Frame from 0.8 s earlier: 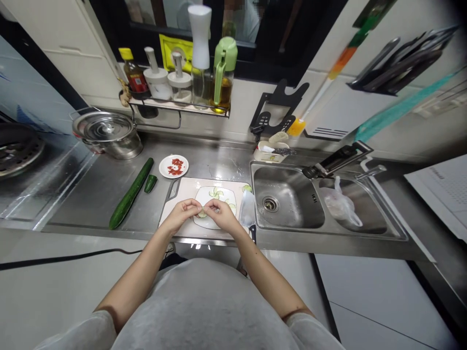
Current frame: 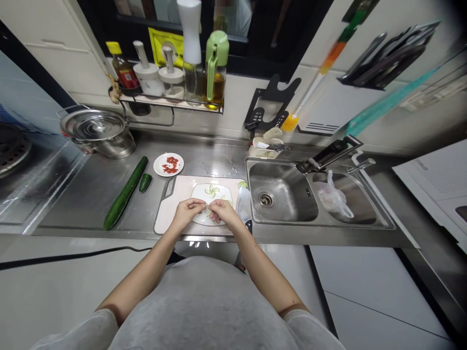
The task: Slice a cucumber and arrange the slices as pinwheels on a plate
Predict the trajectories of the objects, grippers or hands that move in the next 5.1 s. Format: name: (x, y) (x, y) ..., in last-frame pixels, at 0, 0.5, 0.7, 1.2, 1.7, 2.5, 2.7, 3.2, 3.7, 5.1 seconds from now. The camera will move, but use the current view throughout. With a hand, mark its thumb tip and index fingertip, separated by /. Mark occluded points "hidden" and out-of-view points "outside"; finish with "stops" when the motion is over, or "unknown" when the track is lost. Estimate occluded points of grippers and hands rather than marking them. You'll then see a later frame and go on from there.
left hand: (206, 205)/(204, 204) (209, 206)/(207, 201) (208, 209)/(208, 204) (208, 212)/(211, 210) (207, 212)/(208, 209) (207, 213)/(208, 210) (207, 212)/(208, 210) (207, 212)/(208, 211) (187, 200)/(188, 199) (186, 203)/(182, 203)
right hand: (208, 207)/(209, 208) (210, 208)/(212, 211) (211, 211)/(212, 214) (215, 215)/(214, 217) (216, 218)/(214, 217) (212, 221)/(212, 220) (212, 221)/(212, 219) (213, 221)/(212, 219) (226, 211)/(225, 208) (226, 212)/(224, 211)

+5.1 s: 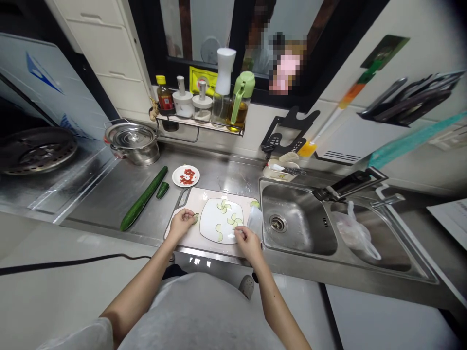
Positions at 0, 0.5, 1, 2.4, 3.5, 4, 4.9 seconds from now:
thin cucumber slice: (196, 218) (212, 214) (217, 215) (218, 212) (217, 224) (217, 225) (219, 229)
left hand: (198, 216)/(194, 215) (211, 214)/(208, 211) (213, 209)/(213, 210) (217, 214)/(216, 204) (217, 224)/(212, 221) (216, 226)/(215, 222) (214, 229)/(217, 227)
right hand: (236, 230)/(234, 230) (217, 212)/(215, 209) (219, 209)/(218, 213) (219, 216)/(219, 219) (216, 223)/(219, 223) (220, 226)/(220, 226) (222, 228)/(221, 228)

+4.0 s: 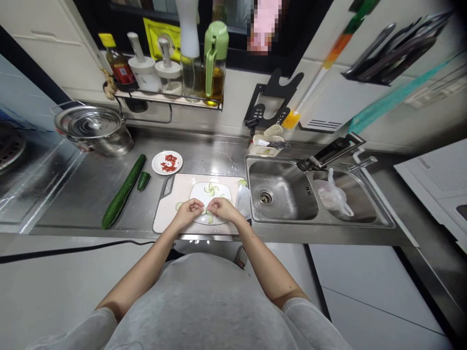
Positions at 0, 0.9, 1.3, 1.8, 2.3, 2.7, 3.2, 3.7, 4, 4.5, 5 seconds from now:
left hand: (204, 209)/(203, 206) (203, 213)/(207, 210) (199, 210)/(202, 209) (207, 213)/(209, 214) (207, 215)/(208, 216) (203, 211)/(207, 209) (204, 212)/(206, 211) (180, 198)/(180, 194) (169, 201)/(170, 197) (178, 207)/(177, 205) (180, 207)/(180, 206)
right hand: (209, 209)/(208, 209) (212, 210)/(211, 210) (214, 209)/(215, 210) (216, 212)/(214, 211) (217, 211)/(214, 212) (215, 216)/(213, 217) (213, 220)/(212, 223) (229, 208)/(226, 208) (240, 204)/(236, 203) (239, 206)/(235, 205) (235, 207)/(232, 207)

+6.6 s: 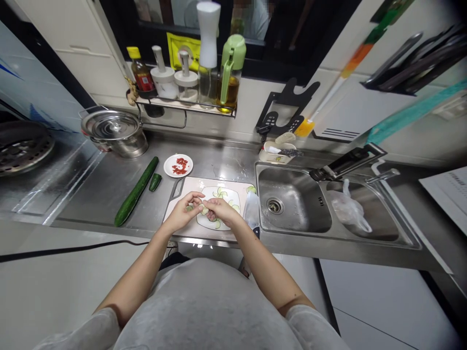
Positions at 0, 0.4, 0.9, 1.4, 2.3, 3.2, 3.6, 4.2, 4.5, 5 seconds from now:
left hand: (203, 206)/(203, 197) (203, 204)/(203, 196) (203, 204)/(203, 198) (205, 201)/(203, 195) (203, 201)/(206, 196) (204, 204)/(206, 200) (204, 203)/(206, 200) (204, 203)/(206, 200) (203, 202)/(205, 199) (179, 200)/(179, 198)
right hand: (200, 199)/(205, 209) (202, 201)/(206, 208) (206, 201)/(209, 206) (205, 204)/(209, 208) (206, 204)/(208, 204) (205, 209)/(207, 208) stops

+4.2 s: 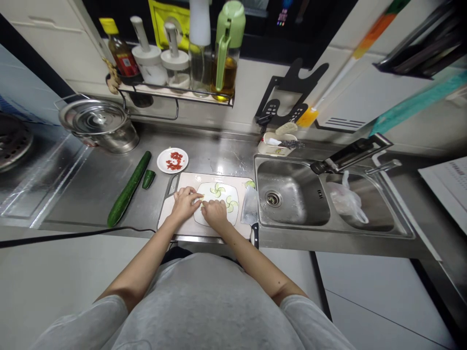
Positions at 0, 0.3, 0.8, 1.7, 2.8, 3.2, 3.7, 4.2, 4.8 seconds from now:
thin cucumber slice: hidden hidden (185, 207) (190, 207) (201, 203) stops
left hand: (201, 200)/(203, 197) (200, 199)/(202, 196) (174, 198)/(174, 196) (191, 206)/(188, 202) (197, 204)/(196, 193) (197, 204)/(196, 195) (199, 206)/(196, 201) (199, 204)/(195, 198) (200, 203)/(199, 195)
right hand: (203, 205)/(205, 205) (204, 205)/(205, 205) (202, 207)/(203, 207) (198, 206)/(197, 200) (203, 200)/(204, 203) (204, 200)/(205, 203) (207, 201)/(205, 195) (207, 204)/(203, 197) (205, 199)/(207, 202)

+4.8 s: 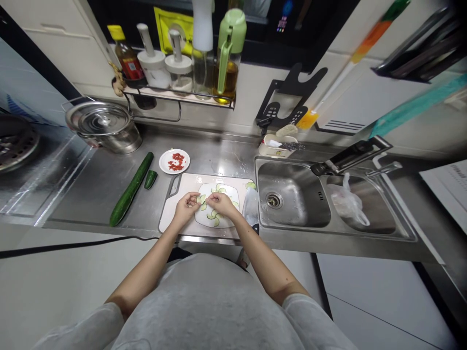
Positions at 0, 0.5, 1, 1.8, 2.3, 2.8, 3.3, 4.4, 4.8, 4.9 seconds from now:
left hand: (201, 203)/(200, 196) (200, 203)/(201, 199) (199, 202)/(200, 199) (201, 201)/(200, 198) (202, 201)/(200, 199) (201, 199)/(199, 197) (176, 175)/(175, 174) (173, 158)/(174, 160) (175, 154)/(173, 156) (174, 155)/(174, 157)
right hand: (206, 200)/(208, 202) (206, 199)/(209, 202) (206, 199)/(209, 201) (213, 196)/(214, 197) (211, 201)/(214, 201) (218, 196)/(219, 198) (241, 192)/(240, 195) (236, 191)/(234, 195) stops

